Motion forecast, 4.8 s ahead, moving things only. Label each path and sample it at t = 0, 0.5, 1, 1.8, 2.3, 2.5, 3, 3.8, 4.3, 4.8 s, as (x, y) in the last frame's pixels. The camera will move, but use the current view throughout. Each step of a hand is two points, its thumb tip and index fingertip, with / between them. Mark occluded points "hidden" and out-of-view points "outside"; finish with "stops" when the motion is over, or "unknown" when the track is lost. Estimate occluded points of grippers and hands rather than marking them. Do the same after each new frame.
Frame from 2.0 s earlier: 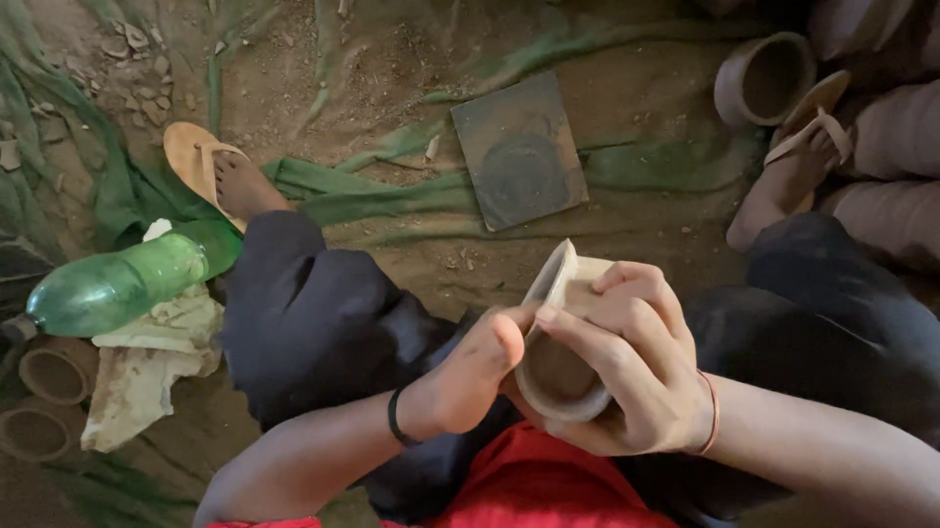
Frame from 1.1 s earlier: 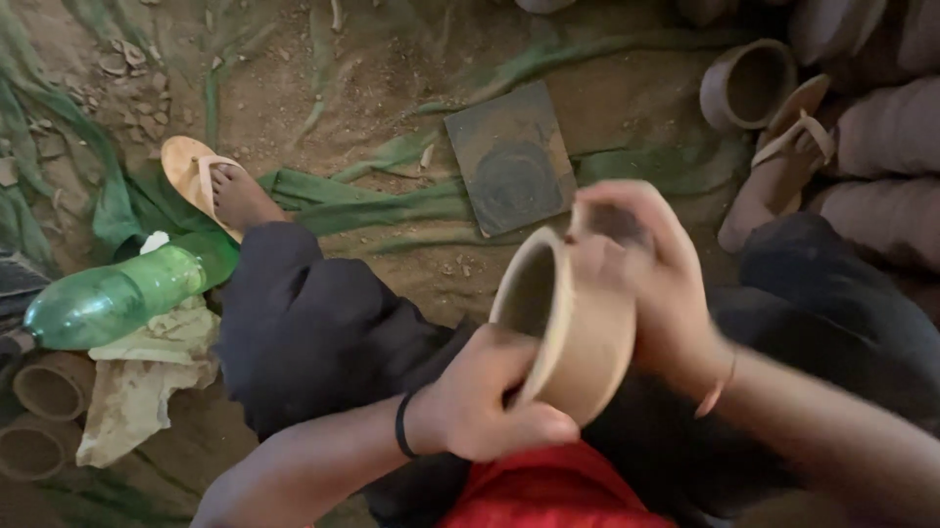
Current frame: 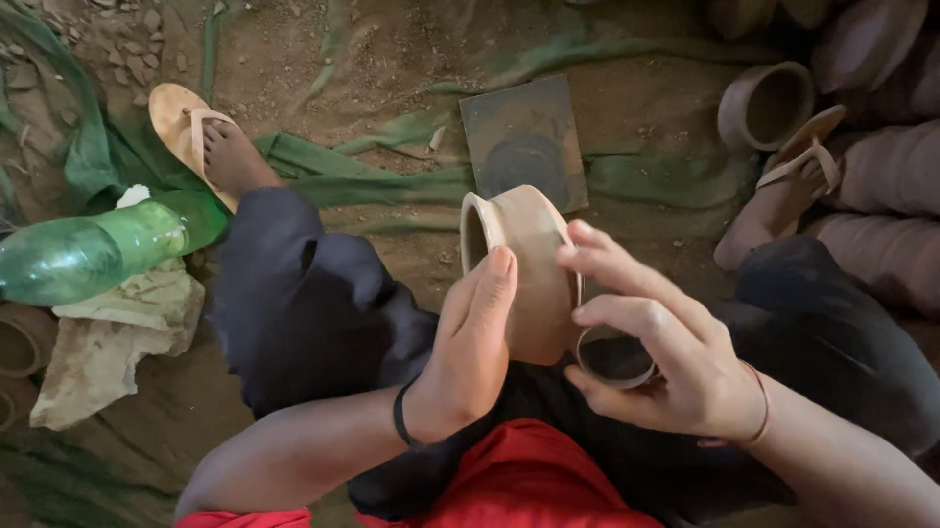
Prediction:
light brown clay pot: (521, 273) (520, 275) (525, 278) (588, 299) (521, 260) (522, 266) (521, 266) (521, 264) (558, 293) (592, 306)
small ring-shaped scraping tool: (615, 353) (613, 349) (598, 295) (575, 308) (560, 317) (550, 336) (544, 330) (542, 329) (550, 344) (617, 204)
left hand: (498, 258)/(553, 254) (512, 257)/(568, 257) (507, 240)/(564, 235) (605, 362)/(608, 338) (500, 218)/(524, 217) (493, 208)/(527, 218) (490, 201)/(530, 214) (486, 205)/(532, 219) (475, 223)/(559, 248) (586, 355)/(583, 339)
right hand: (571, 364)/(580, 310) (560, 353)/(583, 305) (546, 328)/(572, 267) (621, 180)/(600, 165) (583, 324)/(567, 282) (544, 355)/(529, 321) (536, 345)/(534, 288) (537, 361)/(540, 286) (537, 351)/(555, 294) (615, 200)/(590, 208)

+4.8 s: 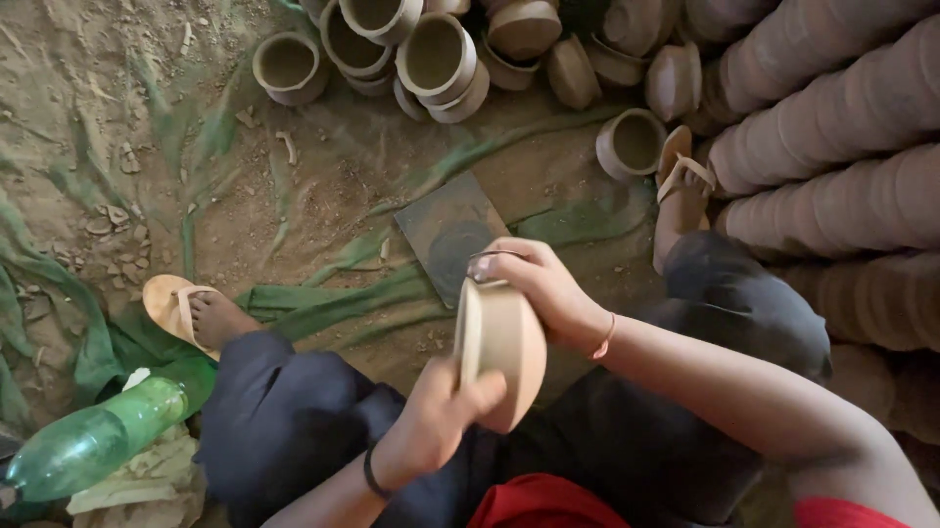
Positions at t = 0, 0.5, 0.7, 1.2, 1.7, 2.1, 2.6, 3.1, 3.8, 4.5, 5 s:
light brown clay pot: (499, 352) (477, 359) (503, 381) (448, 352) (505, 367) (471, 362) (513, 378) (451, 366) (442, 275) (443, 288) (452, 277)
small ring-shaped scraping tool: (489, 268) (478, 313) (472, 330) (455, 375) (462, 342) (467, 317) (472, 323) (477, 328) (487, 274) hidden hidden
left hand: (502, 393)/(509, 385) (427, 344)/(470, 351) (507, 434)/(499, 435) (393, 306)/(463, 305) (513, 447)/(501, 424) (430, 313)/(469, 304) (506, 437)/(487, 437) (455, 355)/(465, 353) (471, 297)/(465, 293) (477, 309)/(477, 303) (474, 294)/(471, 296)
right hand: (485, 267)/(472, 278) (458, 346)/(455, 318) (477, 285)/(474, 301) (454, 382)/(451, 334) (487, 280)/(471, 295) (456, 320)/(458, 287) (488, 286)/(475, 293) (473, 334)/(470, 308) (501, 261)/(491, 257) (406, 289)/(404, 291) (464, 252)/(461, 239)

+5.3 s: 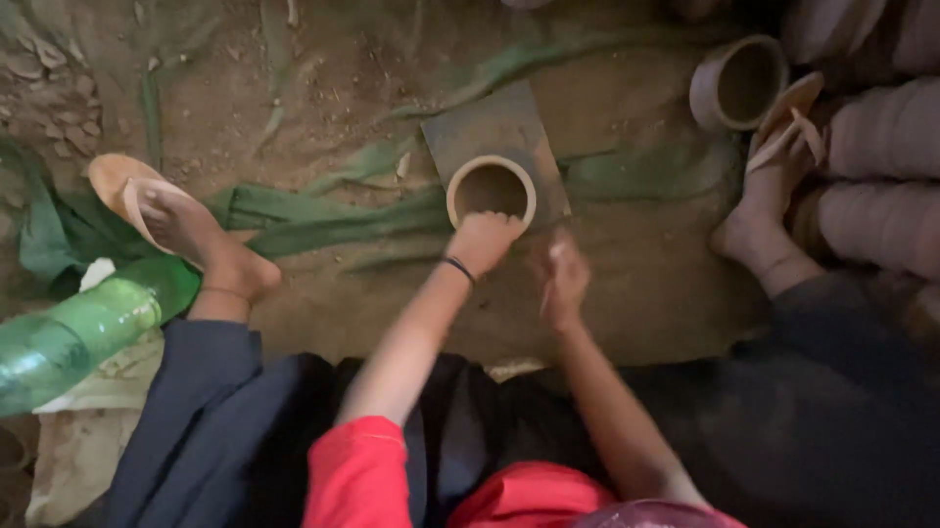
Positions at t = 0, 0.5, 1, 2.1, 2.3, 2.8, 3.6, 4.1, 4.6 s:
light brown clay pot: (491, 197) (487, 203) (504, 217) (503, 206) (514, 207) (516, 205) (506, 212) (502, 192) (503, 219)
small ring-shaped scraping tool: hidden (531, 187) hidden (547, 254) hidden hidden hidden (573, 223) (479, 192)
left hand: (506, 231)/(506, 224) (527, 224)/(514, 188) (539, 243)/(532, 212) (527, 246)/(535, 222) (509, 251)/(529, 212) (548, 236)/(545, 194) (546, 235)/(554, 214) (546, 197)/(518, 163) (476, 186)/(472, 176)
right hand: (551, 243)/(547, 231) (547, 173)/(522, 165) (483, 169)/(469, 171) (545, 256)/(550, 234) (589, 220)/(579, 203) (550, 156)/(531, 153) (475, 205)/(459, 189) (573, 212)/(573, 197) (466, 194)/(470, 184)

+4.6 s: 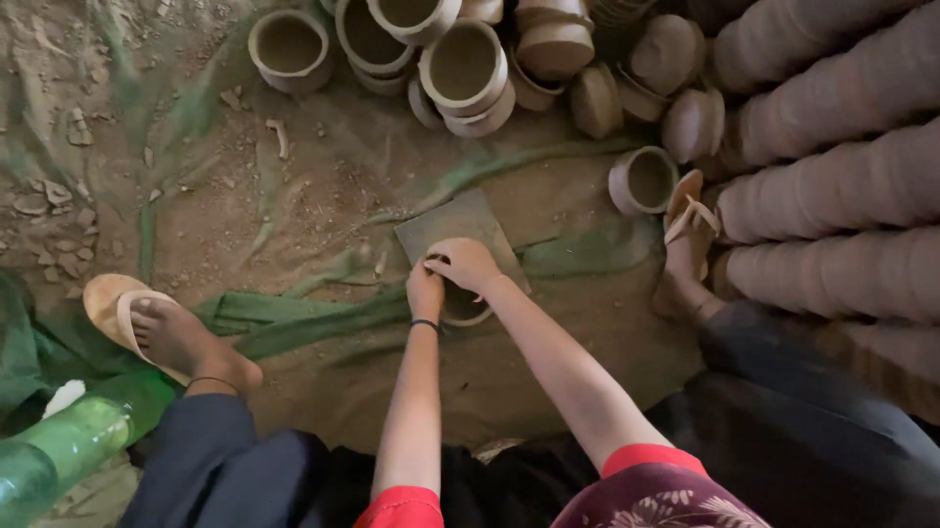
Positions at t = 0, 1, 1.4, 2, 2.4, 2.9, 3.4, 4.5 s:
light brown clay pot: (460, 290) (468, 273) (465, 266) (451, 265) (445, 218) (447, 245) (450, 225) (541, 203)
small ring-shaped scraping tool: (438, 263) (349, 292) (405, 271) (490, 239) (522, 258) (430, 216) (486, 276) (607, 282)
left hand: (434, 262)/(430, 254) (444, 270)/(440, 253) (428, 260)/(429, 248) (425, 260)/(420, 242) (430, 241)/(416, 238) (416, 233)/(411, 217) (421, 241)/(412, 225) (491, 173)/(528, 162)
right hand: (427, 265)/(430, 257) (358, 308)/(354, 298) (386, 256)/(378, 240) (479, 258)/(470, 227) (499, 258)/(517, 238) (437, 235)/(413, 211) (473, 286)/(476, 254) (576, 291)/(582, 279)

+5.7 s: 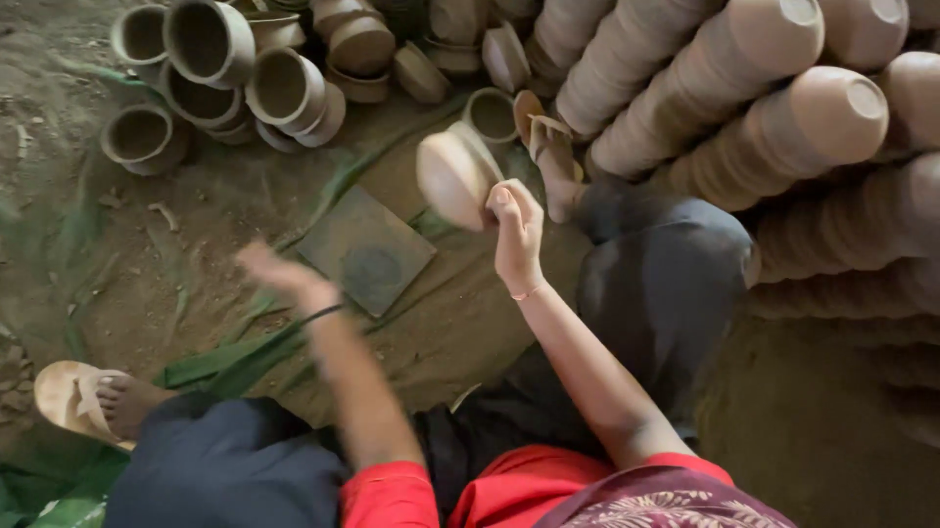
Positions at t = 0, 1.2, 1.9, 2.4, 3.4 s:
light brown clay pot: (458, 176) (764, 249) (746, 261) stops
small ring-shaped scraping tool: (495, 210) hidden hidden (822, 277) (799, 274)
left hand: (254, 256)/(262, 242) (324, 310)/(327, 313) (441, 275)/(443, 278) (515, 309)/(519, 308) (500, 254)/(486, 226)
right hand: (501, 200)/(489, 213) (813, 318)/(793, 269) (778, 292)/(747, 285) (869, 274)/(819, 286) (846, 267)/(761, 244)

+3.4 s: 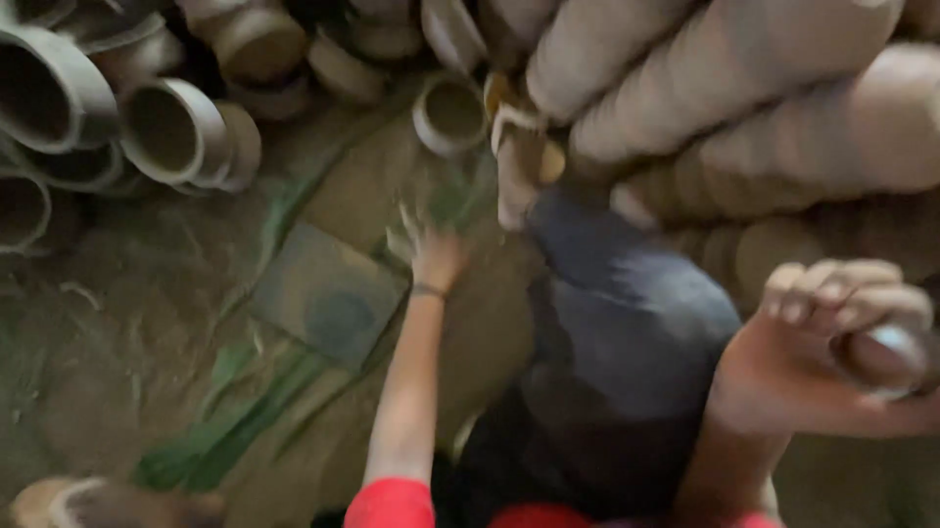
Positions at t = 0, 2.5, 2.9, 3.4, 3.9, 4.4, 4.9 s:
small ring-shaped scraping tool: (878, 356) hidden hidden hidden hidden (522, 321) (581, 321)
left hand: (469, 236)/(447, 203) (439, 286)/(453, 258) (338, 522)/(328, 511) (381, 488)/(340, 464) (397, 486)/(356, 473) (381, 428)/(354, 412) (244, 274)/(219, 255)

